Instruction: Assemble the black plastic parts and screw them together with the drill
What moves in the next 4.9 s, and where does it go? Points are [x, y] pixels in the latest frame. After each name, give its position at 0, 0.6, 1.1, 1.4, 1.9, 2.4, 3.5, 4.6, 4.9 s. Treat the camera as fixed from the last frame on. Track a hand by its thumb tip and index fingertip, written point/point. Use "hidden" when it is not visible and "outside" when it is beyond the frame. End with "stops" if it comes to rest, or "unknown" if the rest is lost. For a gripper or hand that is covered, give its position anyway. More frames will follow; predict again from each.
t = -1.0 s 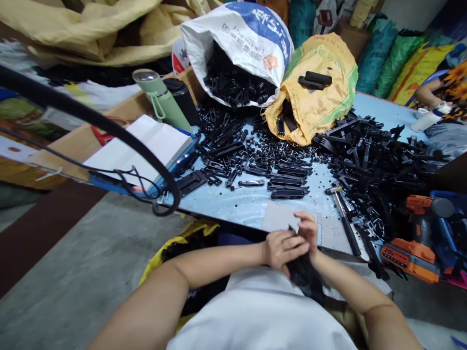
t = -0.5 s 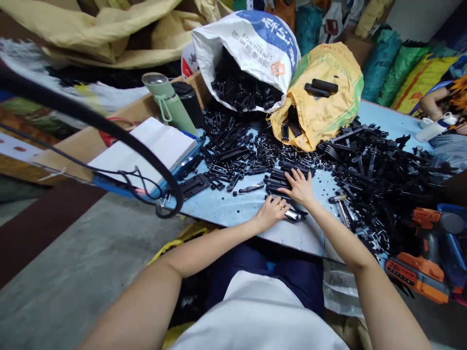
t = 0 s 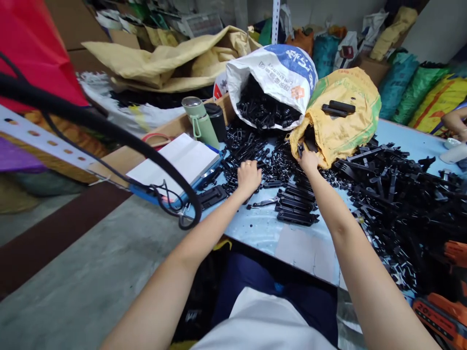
long black plastic housing: [309, 139] [332, 207] [324, 244] [313, 248] [313, 244] [310, 243] [318, 236] stops
slim black plastic lever: hidden [274, 191] [289, 231] [299, 236] hidden hidden [299, 249] [292, 248] [293, 249]
left hand: [261, 170]/[258, 164] [274, 196]/[273, 189] [293, 235]/[290, 230] [302, 238]/[306, 227] [304, 237]/[310, 223] [304, 234]/[312, 221] [299, 254]/[297, 250] [294, 251]/[291, 249] [293, 251]/[291, 248]
right hand: [297, 157]/[300, 157] [329, 201]/[324, 203] [307, 246]/[308, 234] [315, 231]/[303, 219] [311, 240]/[309, 219] [306, 239]/[309, 216] [315, 254]/[306, 238] [301, 245]/[301, 251] [301, 243]/[300, 250]

